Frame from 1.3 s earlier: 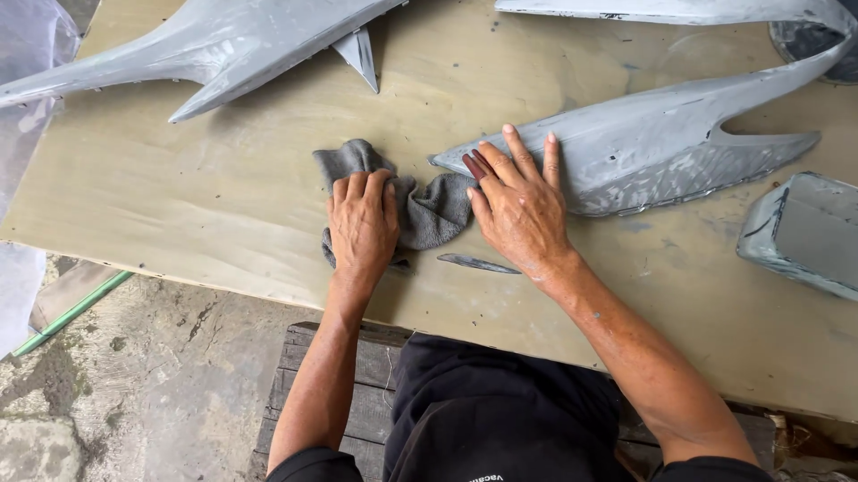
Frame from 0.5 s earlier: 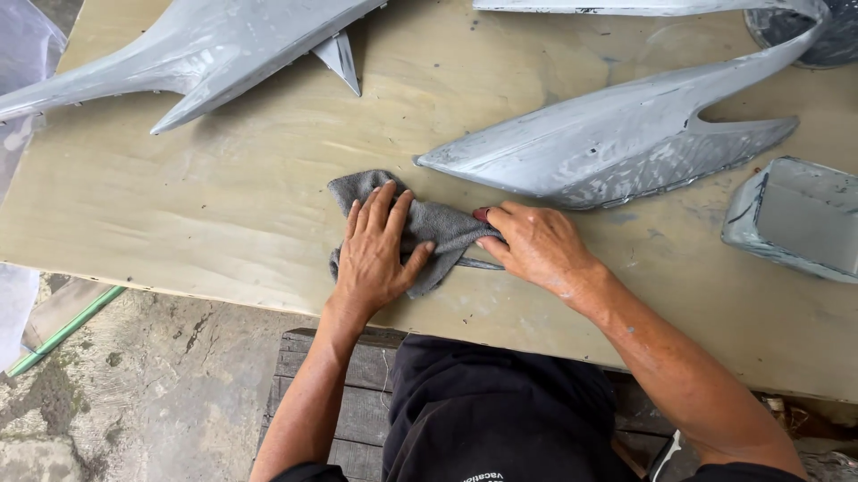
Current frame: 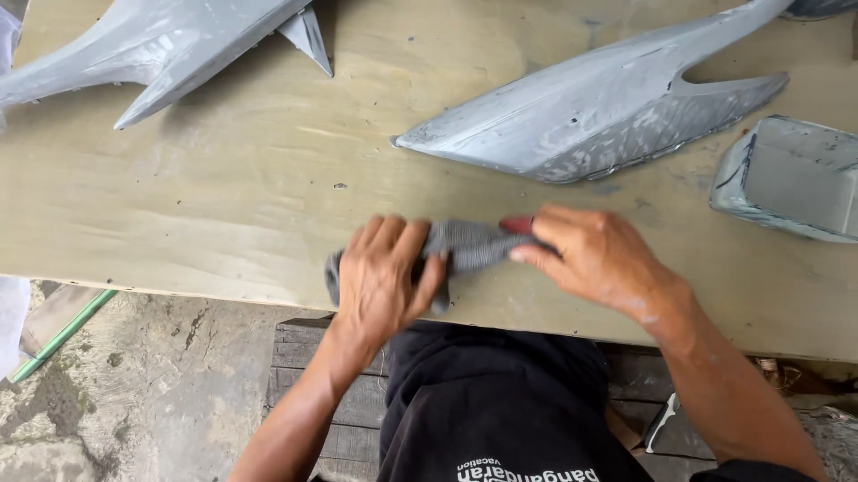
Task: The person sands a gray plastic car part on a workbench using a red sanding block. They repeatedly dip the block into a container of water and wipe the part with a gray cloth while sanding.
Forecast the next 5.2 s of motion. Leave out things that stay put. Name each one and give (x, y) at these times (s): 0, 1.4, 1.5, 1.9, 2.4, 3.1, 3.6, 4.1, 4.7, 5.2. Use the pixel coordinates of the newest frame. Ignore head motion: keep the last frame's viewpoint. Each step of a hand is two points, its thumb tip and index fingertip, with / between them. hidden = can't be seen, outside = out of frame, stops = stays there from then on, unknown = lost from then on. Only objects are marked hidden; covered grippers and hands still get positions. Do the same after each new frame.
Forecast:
gray cloth: (432, 254) (560, 253) (530, 251) (451, 241) (405, 247) (460, 236) (517, 266) (437, 292) (460, 290) (460, 290)
red sanding block: (520, 226) (616, 237) (584, 238) (508, 229) (449, 240) (533, 235) (596, 263) (525, 284) (623, 141) (623, 108)
left hand: (438, 254)/(429, 233) (572, 270)/(586, 228) (530, 267)/(538, 226) (433, 244)/(416, 216) (368, 243)/(363, 206) (442, 238)/(432, 191) (489, 277)/(494, 248) (461, 259)/(459, 222) (520, 65)/(514, 38) (519, 93)/(519, 94)
right hand: (512, 256)/(550, 254) (601, 269)/(610, 242) (574, 269)/(582, 243) (500, 260)/(510, 238) (457, 261)/(464, 255) (542, 247)/(538, 250) (604, 291)/(613, 288) (538, 298)/(533, 300) (613, 167)/(614, 136) (608, 132)/(620, 91)

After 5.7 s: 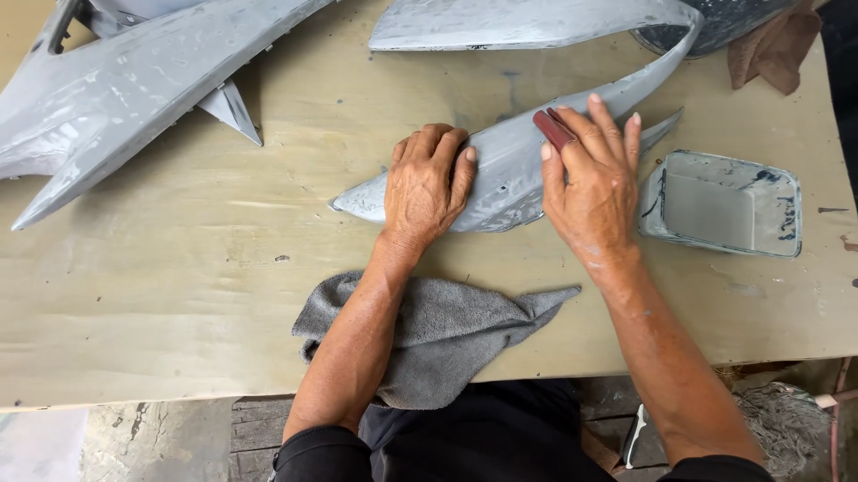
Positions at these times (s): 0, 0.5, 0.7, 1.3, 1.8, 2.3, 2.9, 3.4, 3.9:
red sanding block: (552, 130) (518, 149) (529, 145) (541, 138) (505, 161) (504, 159) (578, 112) (561, 115) (513, 142)
left hand: (472, 151)/(467, 136) (464, 152)/(467, 138) (464, 153)/(467, 138) (462, 152)/(466, 139) (463, 153)/(468, 137) (462, 153)/(467, 138) (463, 151)/(467, 134) (465, 153)/(470, 134) (449, 153)/(460, 124)
right hand: (546, 148)/(551, 135) (512, 163)/(512, 151) (524, 159)/(526, 147) (537, 152)/(536, 139) (503, 175)/(505, 161) (502, 175)/(504, 159) (573, 126)/(573, 124) (556, 127)/(552, 123) (509, 159)/(511, 151)

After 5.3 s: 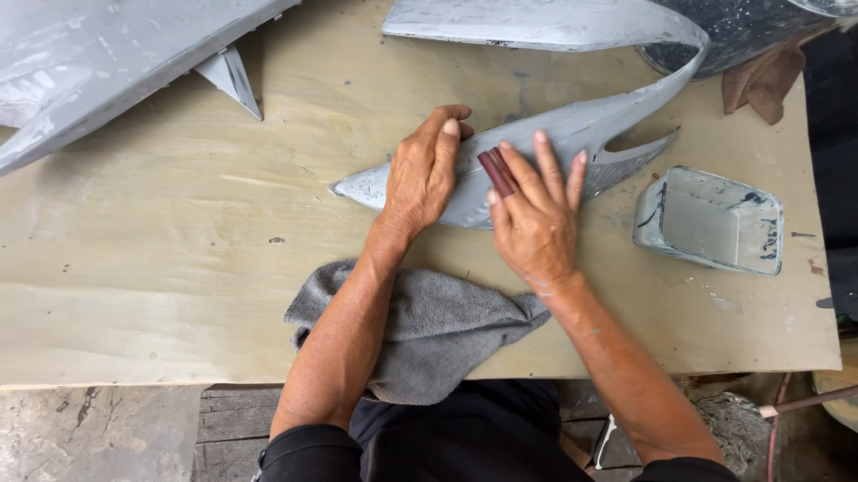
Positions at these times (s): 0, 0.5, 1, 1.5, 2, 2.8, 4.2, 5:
red sanding block: (497, 171) (504, 173) (546, 153) (583, 141) (594, 127) (599, 100) (538, 101) (510, 112)
gray U-shaped plastic body panel: (532, 154) (529, 158) (527, 155) (539, 154) (563, 152) (553, 145) (537, 153) (531, 155)
left hand: (448, 124)/(470, 111) (429, 118)/(468, 117) (435, 117)/(469, 119) (451, 122)/(478, 124) (494, 145)/(493, 124) (497, 145)/(485, 120) (486, 149)/(483, 126) (461, 150)/(466, 136)
right hand: (493, 188)/(494, 167) (500, 186)/(501, 163) (539, 168)/(540, 144) (574, 157)/(573, 135) (589, 142)/(584, 136) (597, 112)/(589, 106) (547, 109)/(568, 134) (524, 130)/(530, 141)

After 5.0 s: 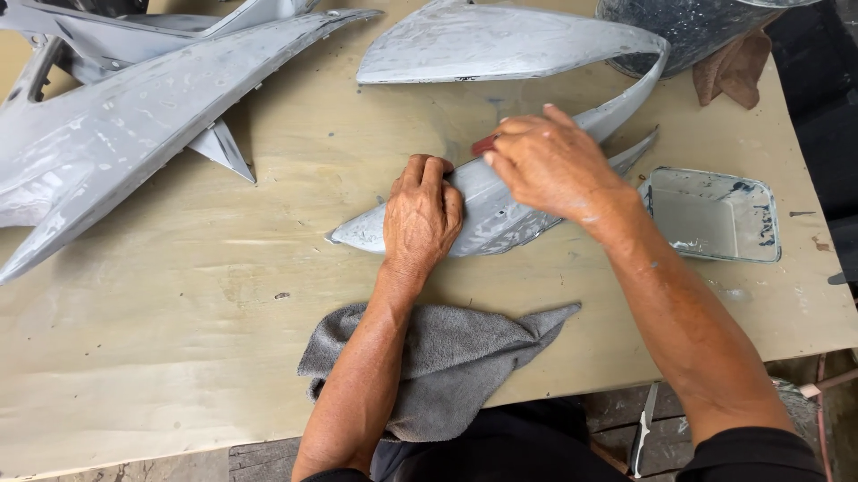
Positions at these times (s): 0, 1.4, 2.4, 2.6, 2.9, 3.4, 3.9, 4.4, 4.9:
red sanding block: (487, 145) (492, 153) (472, 175) (522, 141) (482, 167) (483, 165) (508, 147) (528, 139) (544, 131)
left hand: (445, 187)/(449, 173) (433, 191)/(435, 180) (442, 188)/(443, 178) (439, 188)/(444, 176) (445, 188)/(452, 171) (443, 187)/(449, 171) (442, 186)/(449, 171) (459, 185)/(462, 164) (462, 184)/(465, 165)
right hand: (502, 160)/(510, 168) (497, 169)/(502, 169) (472, 190)/(472, 182) (524, 160)/(527, 160) (488, 179)/(487, 178) (489, 178)/(491, 176) (511, 162)/(514, 164) (528, 155)/(531, 158) (548, 145)/(545, 149)

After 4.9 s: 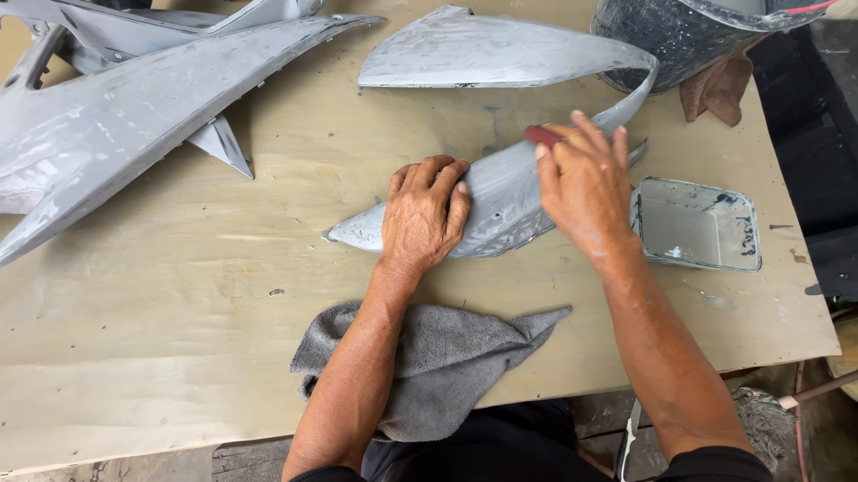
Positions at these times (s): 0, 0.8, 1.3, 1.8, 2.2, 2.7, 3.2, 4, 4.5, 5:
red sanding block: (543, 137) (470, 175) (468, 177) (480, 167) (473, 173) (505, 165) (558, 142) (557, 131) (563, 124) (528, 140)
left hand: (463, 185)/(466, 166) (437, 184)/(446, 178) (435, 184)/(443, 179) (437, 186)/(445, 178) (439, 186)/(447, 176) (477, 191)/(469, 160) (480, 193)/(471, 160) (483, 192)/(482, 163) stops
right hand: (547, 150)/(544, 154) (470, 191)/(470, 182) (473, 190)/(472, 182) (484, 181)/(483, 173) (477, 188)/(475, 178) (507, 178)/(502, 168) (557, 155)/(552, 153) (559, 144)/(556, 146) (565, 136)/(563, 143) (533, 152)/(525, 153)

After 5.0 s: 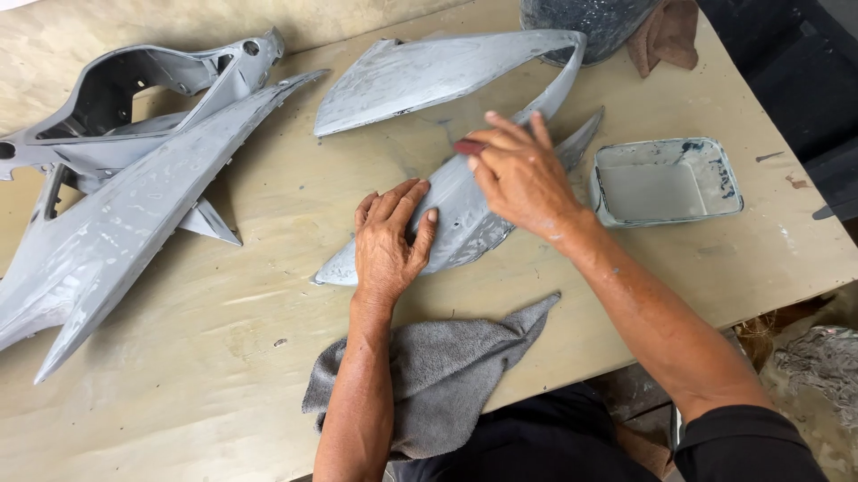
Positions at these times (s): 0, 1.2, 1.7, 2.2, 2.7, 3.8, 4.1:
red sanding block: (471, 147) (646, 186) (652, 182) (652, 148) (434, 173) (405, 209) (403, 214)
gray U-shaped plastic body panel: (472, 189) (453, 194) (453, 194) (453, 194) (450, 191) (460, 189) (460, 186)
left hand: (433, 211)/(427, 185) (609, 192)/(609, 195) (620, 187)/(621, 189) (567, 155)/(570, 143) (352, 199)/(357, 226) (363, 233)/(372, 210) (366, 230)/(374, 206)
right hand: (477, 158)/(474, 159) (664, 205)/(659, 203) (664, 200)/(665, 202) (651, 155)/(663, 156) (433, 190)/(431, 177) (412, 224)/(408, 209) (405, 228)/(404, 214)

